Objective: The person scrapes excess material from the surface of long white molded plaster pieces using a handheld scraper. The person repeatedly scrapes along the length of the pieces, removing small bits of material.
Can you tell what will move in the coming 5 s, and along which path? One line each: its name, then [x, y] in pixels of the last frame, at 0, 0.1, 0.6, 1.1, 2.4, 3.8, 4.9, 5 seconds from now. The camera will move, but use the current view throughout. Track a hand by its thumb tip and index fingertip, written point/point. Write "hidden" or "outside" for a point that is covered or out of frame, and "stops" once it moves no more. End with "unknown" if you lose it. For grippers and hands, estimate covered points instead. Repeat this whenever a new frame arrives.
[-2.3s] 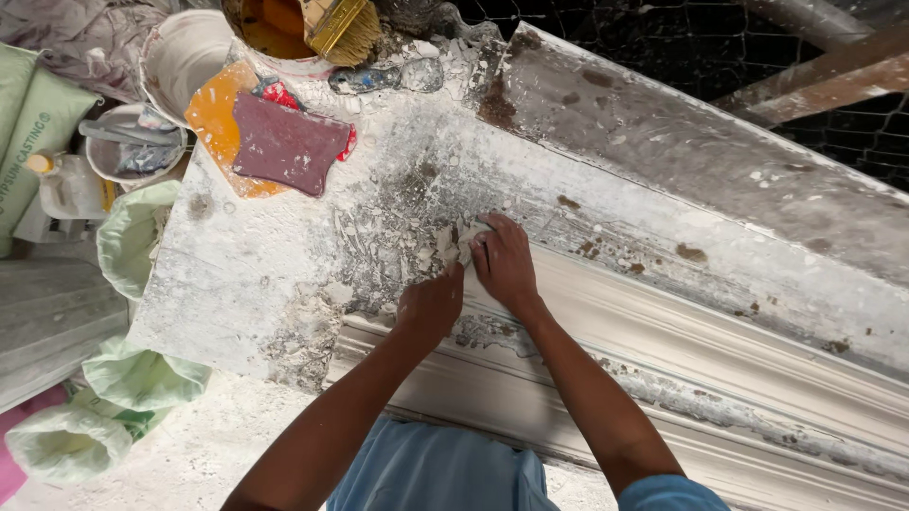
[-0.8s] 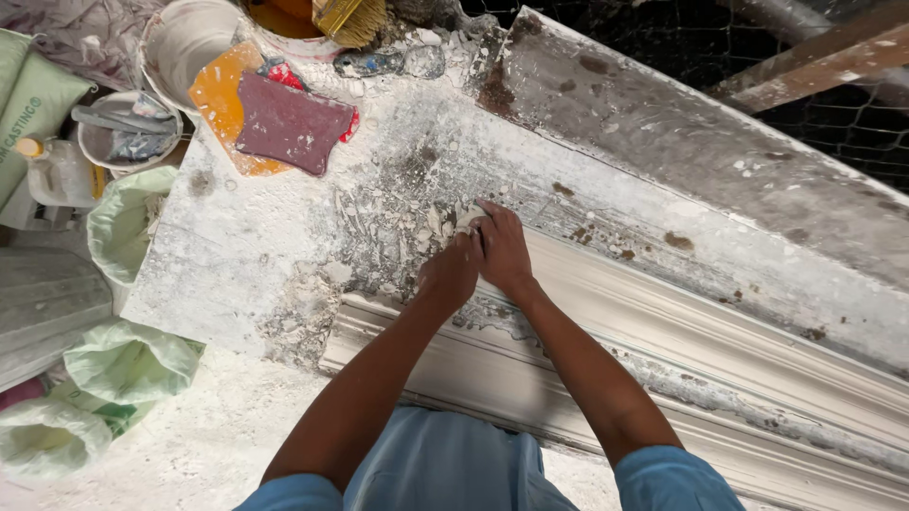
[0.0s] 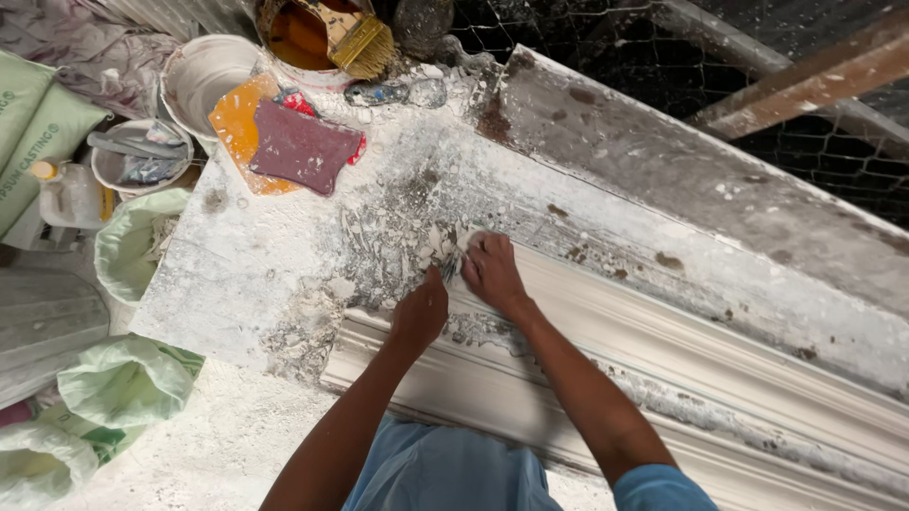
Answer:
metal scraper with purple and black handle: [447, 273] [447, 274] [442, 269] [433, 305] [476, 265] [484, 250] [506, 256] [540, 268]
left hand: [441, 285]/[431, 264] [439, 288]/[429, 266] [441, 295]/[436, 278] [471, 271]/[461, 260] [475, 266]/[483, 261] [463, 264]/[467, 247] [474, 249]/[510, 247] [511, 258]/[531, 255]
right hand: [466, 260]/[470, 259] [464, 265]/[466, 258] [475, 273]/[476, 271] [466, 269]/[475, 273] [515, 314]/[516, 306] [507, 274]/[498, 252] [634, 399]/[658, 382] [633, 400]/[657, 384]

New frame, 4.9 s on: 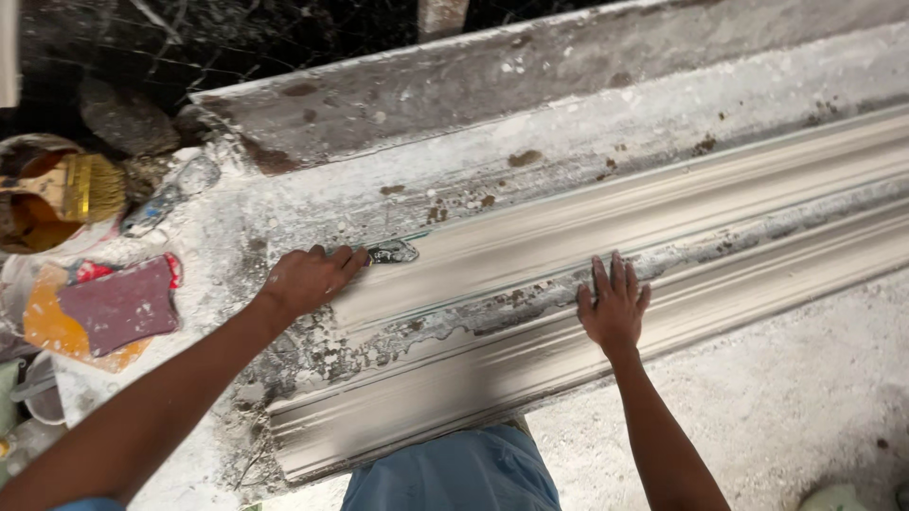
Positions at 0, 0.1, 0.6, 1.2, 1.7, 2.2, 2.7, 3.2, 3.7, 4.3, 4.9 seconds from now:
metal scraper with purple and black handle: [374, 255] [414, 242] [400, 247] [465, 219] [649, 178] [649, 177] [767, 139] [879, 113] outside [898, 118] outside
left hand: [339, 271]/[371, 246] [380, 253]/[398, 237] [352, 263]/[393, 240] [435, 222]/[467, 202] [627, 184]/[630, 170] [620, 182]/[639, 167] [745, 148]/[751, 135] [861, 120]/[854, 111] outside/[902, 113] [889, 125]/[890, 111] outside
right hand: [585, 285]/[597, 256] [584, 287]/[597, 258] [575, 291]/[591, 261] [631, 267]/[648, 236] [677, 250]/[695, 222] [779, 238]/[797, 213] [866, 197]/[876, 171] [862, 204]/[866, 179] outside outside outside

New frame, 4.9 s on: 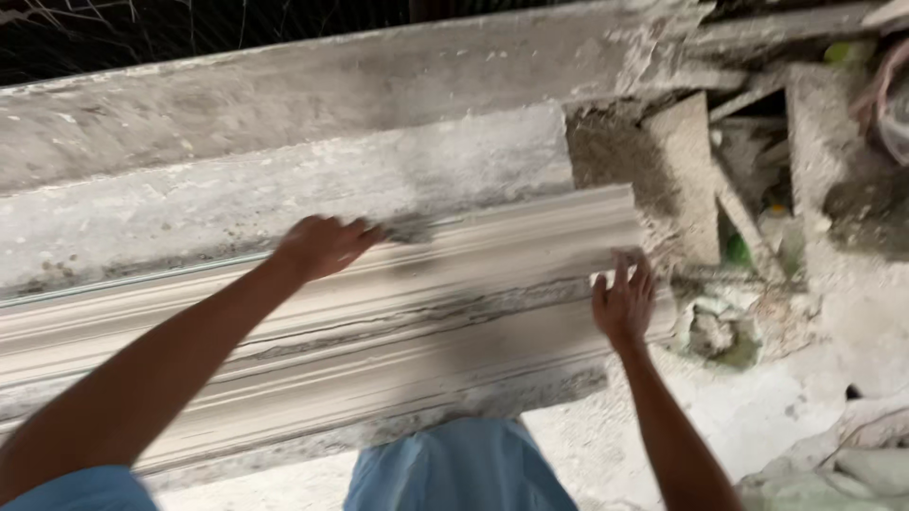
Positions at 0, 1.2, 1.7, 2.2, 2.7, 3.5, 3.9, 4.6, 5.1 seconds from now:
metal scraper with purple and black handle: [389, 231] [552, 210] [591, 144] [493, 154] [490, 247] [279, 450] outside outside outside
left hand: [362, 244]/[390, 222] [534, 212]/[546, 197] [591, 144]/[567, 154] [486, 160]/[474, 158] [471, 270]/[470, 246] [285, 467]/[274, 452] outside outside outside
right hand: [603, 275]/[621, 248] [594, 280]/[613, 255] [599, 282]/[611, 257] [600, 281]/[612, 257] [604, 275]/[616, 249] [383, 375]/[374, 360] outside outside outside

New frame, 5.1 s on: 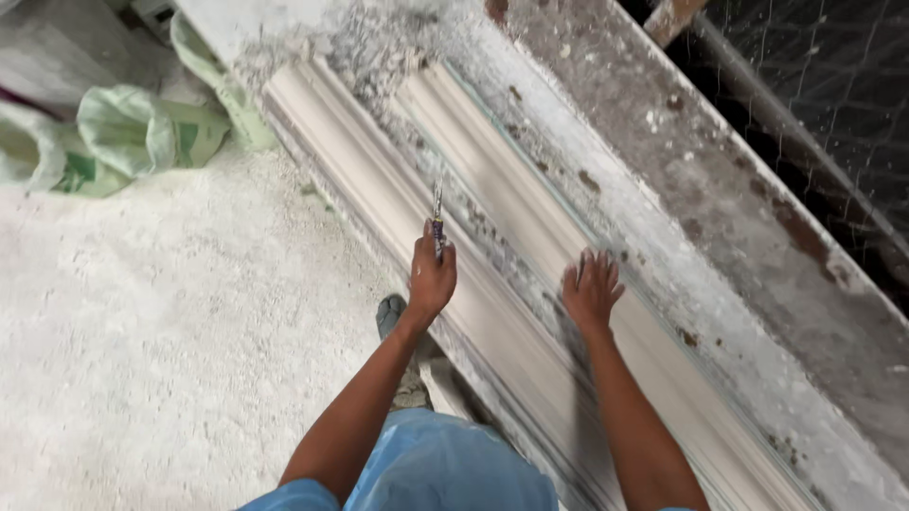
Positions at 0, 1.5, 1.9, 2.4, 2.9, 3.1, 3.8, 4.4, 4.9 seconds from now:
metal scraper with purple and black handle: [438, 227] [388, 119] [404, 182] [415, 123] [488, 217] [487, 215] [543, 288] [725, 496] outside
left hand: [451, 240]/[427, 212] [395, 136]/[385, 131] [387, 196]/[402, 169] [385, 110]/[414, 120] [458, 205]/[483, 211] [453, 196]/[484, 207] [511, 277]/[542, 282] [719, 497]/[718, 484] outside
right hand: [567, 263]/[586, 243] [578, 279]/[591, 263] [549, 312]/[577, 302] [530, 365]/[563, 383] [530, 359]/[563, 390] [533, 358]/[565, 391] [512, 355]/[543, 383] [535, 489]/[571, 501] outside

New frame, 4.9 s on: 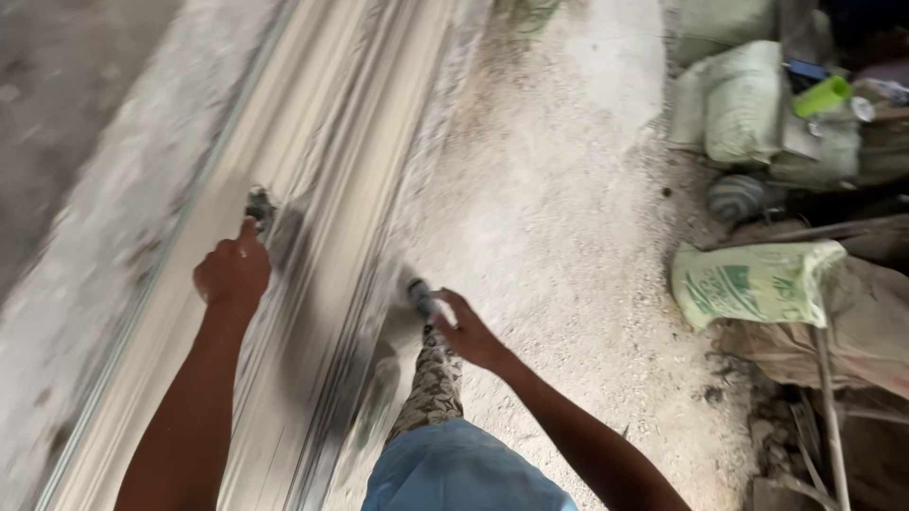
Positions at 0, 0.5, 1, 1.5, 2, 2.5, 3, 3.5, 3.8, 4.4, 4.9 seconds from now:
metal scraper with purple and black handle: [256, 220] [326, 77] [332, 75] [318, 107] [366, 24] [346, 58] [344, 60] [342, 65] [341, 69] [363, 27] outside
left hand: [254, 241]/[247, 219] [327, 98]/[317, 80] [337, 90]/[329, 90] [327, 142]/[314, 113] [375, 45]/[362, 24] [355, 85]/[341, 68] [355, 86]/[341, 68] [352, 95]/[337, 75] [352, 96]/[338, 81] [375, 54]/[360, 34] [397, 8]/outside
right hand: [435, 318]/[434, 294] [460, 210]/[457, 199] [441, 126]/[436, 118] [405, 96]/[419, 56] [412, 94]/[424, 57] [411, 132]/[414, 107] [427, 118]/[421, 122] [429, 111]/[417, 118] [433, 95]/[417, 96] outside outside

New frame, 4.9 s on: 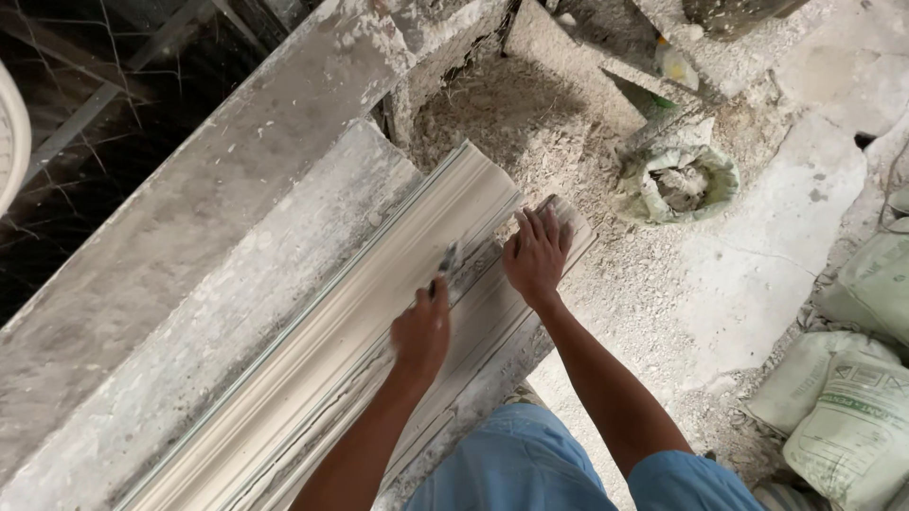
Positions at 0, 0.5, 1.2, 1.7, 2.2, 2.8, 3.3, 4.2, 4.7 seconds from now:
metal scraper with purple and black handle: [443, 270] [499, 217] [433, 293] outside outside outside outside outside outside
left hand: [438, 307]/[437, 275] [494, 253]/[488, 221] [429, 320]/[416, 290] outside outside outside outside outside outside
right hand: [516, 233]/[523, 208] [506, 240]/[519, 208] [517, 221]/[519, 209] [448, 297]/[439, 272] outside outside outside outside outside

